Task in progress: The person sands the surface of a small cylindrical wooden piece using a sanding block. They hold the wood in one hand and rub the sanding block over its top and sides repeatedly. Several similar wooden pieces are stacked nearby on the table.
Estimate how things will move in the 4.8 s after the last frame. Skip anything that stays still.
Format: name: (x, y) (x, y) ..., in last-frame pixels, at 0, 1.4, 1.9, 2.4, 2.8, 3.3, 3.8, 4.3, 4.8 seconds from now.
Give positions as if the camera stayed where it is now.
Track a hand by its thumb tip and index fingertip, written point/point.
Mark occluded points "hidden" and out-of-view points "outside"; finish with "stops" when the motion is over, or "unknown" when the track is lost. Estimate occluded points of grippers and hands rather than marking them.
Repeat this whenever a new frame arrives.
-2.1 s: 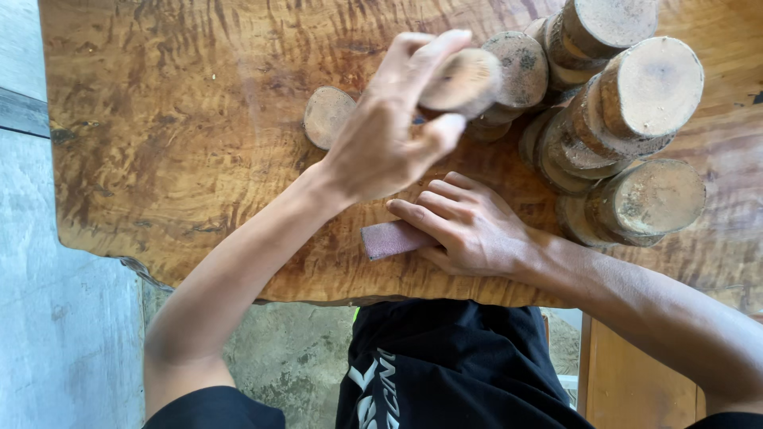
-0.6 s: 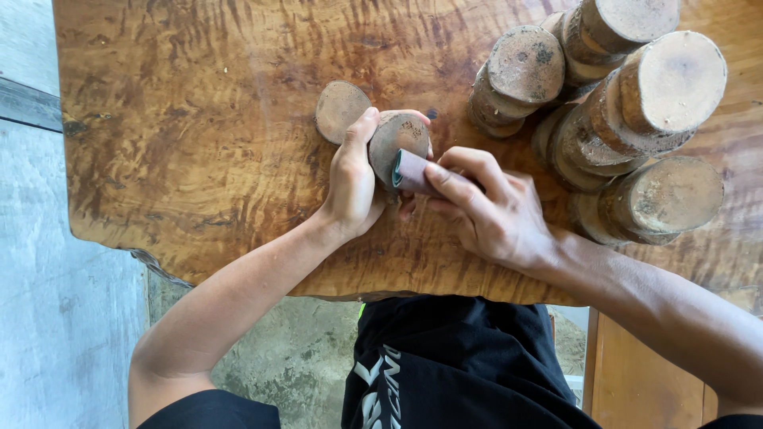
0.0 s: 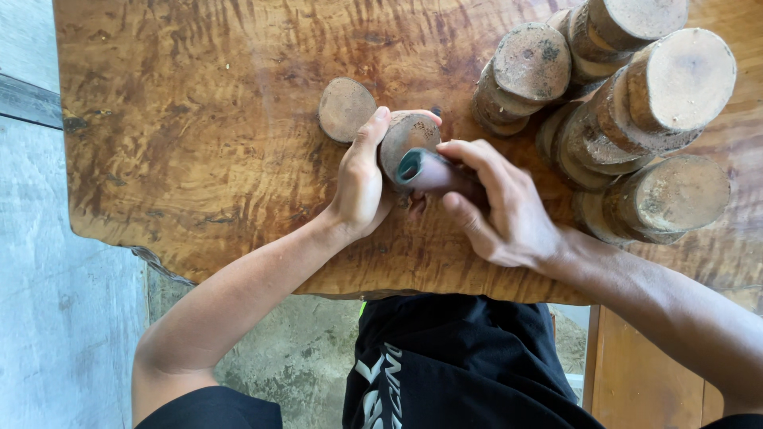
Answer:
rolled purple sandpaper: (439, 174) (436, 159) (453, 142) (440, 141) (448, 151) (445, 145) (429, 168) (441, 153) (436, 166)
right hand: (450, 194)/(446, 148) (438, 184)/(439, 153) (450, 169)/(448, 138) (458, 160)/(445, 132) (477, 168)/(460, 127) (459, 171)/(461, 138) (449, 184)/(448, 149) (463, 167)/(458, 137) (456, 176)/(449, 149)

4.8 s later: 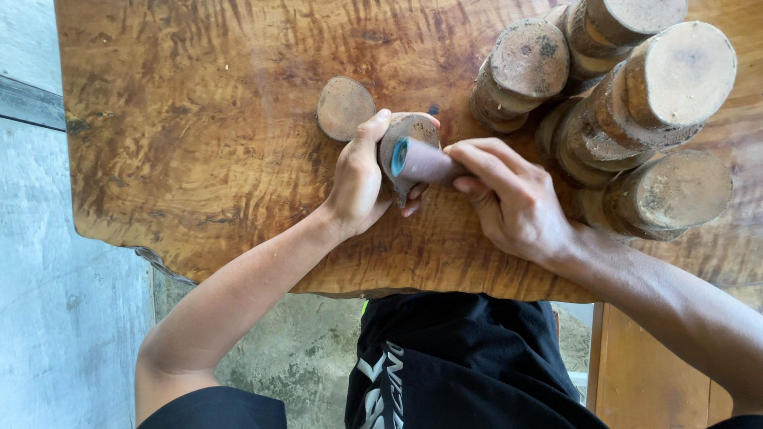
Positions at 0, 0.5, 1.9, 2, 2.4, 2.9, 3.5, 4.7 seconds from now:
rolled purple sandpaper: (434, 164) (429, 155) (449, 138) (443, 143) (430, 159) (419, 176) (430, 144) (418, 171)
left hand: (384, 113)/(439, 125) (387, 111)/(439, 127) (385, 114)/(437, 131) (384, 113)/(437, 130) (388, 110)/(438, 130) (389, 112)/(440, 125) (387, 109)/(434, 143) (384, 110)/(438, 135)
right hand: (454, 175)/(447, 147) (457, 179)/(443, 154) (469, 162)/(451, 137) (468, 169)/(449, 144) (463, 178)/(441, 156) (442, 187)/(427, 168) (452, 172)/(450, 141) (439, 195)/(440, 171)

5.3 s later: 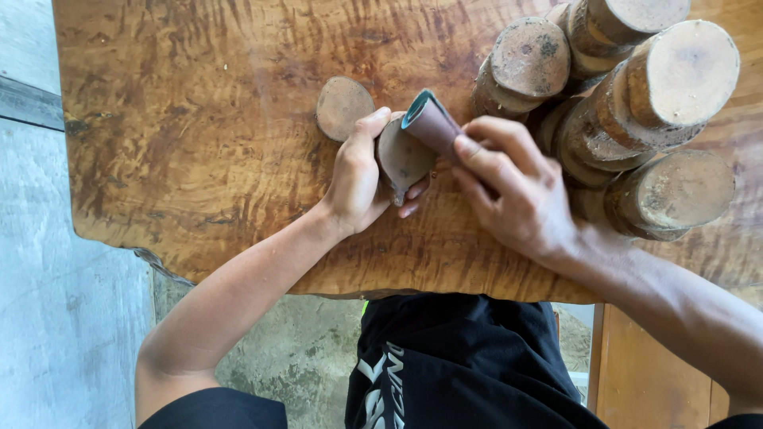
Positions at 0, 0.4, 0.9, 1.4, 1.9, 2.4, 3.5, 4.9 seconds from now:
rolled purple sandpaper: (441, 131) (434, 137) (419, 163) (442, 124) (423, 157) (426, 159) (430, 162) (423, 178)
left hand: (388, 107)/(424, 144) (386, 111)/(430, 137) (386, 111)/(440, 132) (388, 111)/(431, 137) (385, 110)/(430, 137) (383, 109)/(439, 132) stops
right hand: (454, 169)/(459, 144) (451, 174)/(451, 149) (445, 183)/(438, 165) (450, 164)/(455, 138) (452, 182)/(448, 161) (449, 188)/(445, 165) (455, 185)/(450, 166) (450, 196)/(448, 172)

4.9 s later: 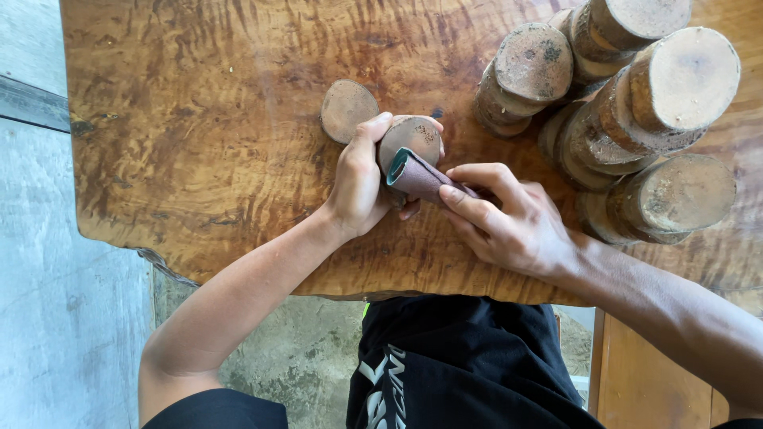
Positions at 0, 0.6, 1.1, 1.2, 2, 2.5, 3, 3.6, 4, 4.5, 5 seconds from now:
rolled purple sandpaper: (427, 181) (460, 150) (436, 191) (446, 172) (458, 165) (455, 170) (439, 195) (466, 151) (451, 175) (460, 154) (455, 154)
right hand: (453, 199)/(452, 176) (470, 184)/(469, 163) (460, 208)/(460, 192) (467, 196)/(465, 180) (470, 196)/(470, 180) (470, 197)/(471, 177) (462, 210)/(462, 194) (475, 181)/(482, 156) (462, 201)/(465, 180) (467, 183)/(470, 162) (466, 179)/(469, 159)

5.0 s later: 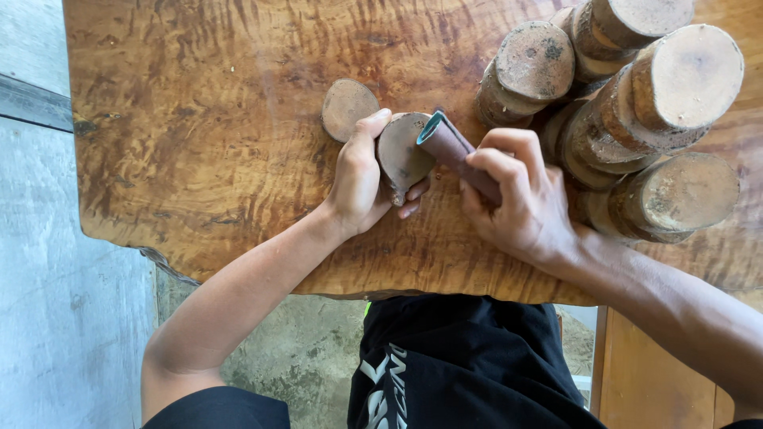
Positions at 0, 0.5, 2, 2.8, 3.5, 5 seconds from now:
rolled purple sandpaper: (458, 154) (443, 185) (462, 160) (462, 165) (464, 156) (432, 170)
right hand: (468, 179)/(471, 158) (463, 199)/(460, 182) (478, 188)/(464, 155) (481, 191)/(468, 154) (482, 186)/(467, 148) (454, 195)/(440, 158)

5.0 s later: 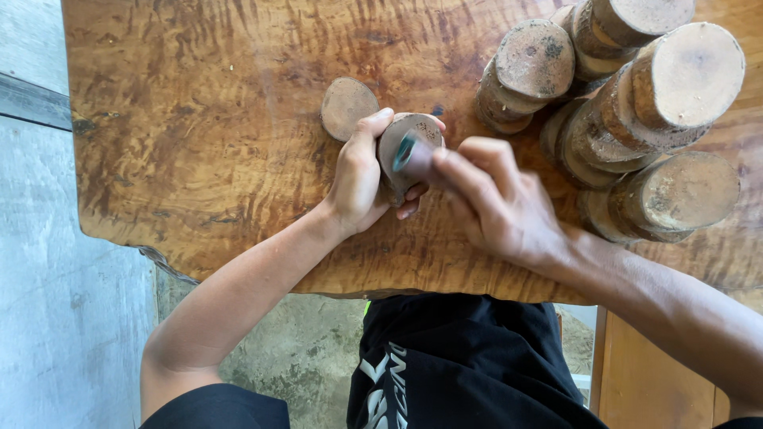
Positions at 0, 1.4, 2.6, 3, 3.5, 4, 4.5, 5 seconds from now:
rolled purple sandpaper: (430, 168) (472, 134) (469, 138) (469, 140) (441, 159) (418, 190) (442, 135) (441, 136)
left hand: (392, 110)/(444, 130) (392, 111)/(437, 147) (413, 138)/(434, 114) (412, 124)/(438, 120) (382, 102)/(434, 126) (389, 106)/(435, 125) stops
right hand: (453, 193)/(439, 156) (479, 167)/(488, 117) (473, 172)/(485, 121) (473, 172)/(485, 122) (463, 193)/(465, 147) (440, 200)/(438, 166) (451, 173)/(454, 131) (456, 175)/(458, 131)

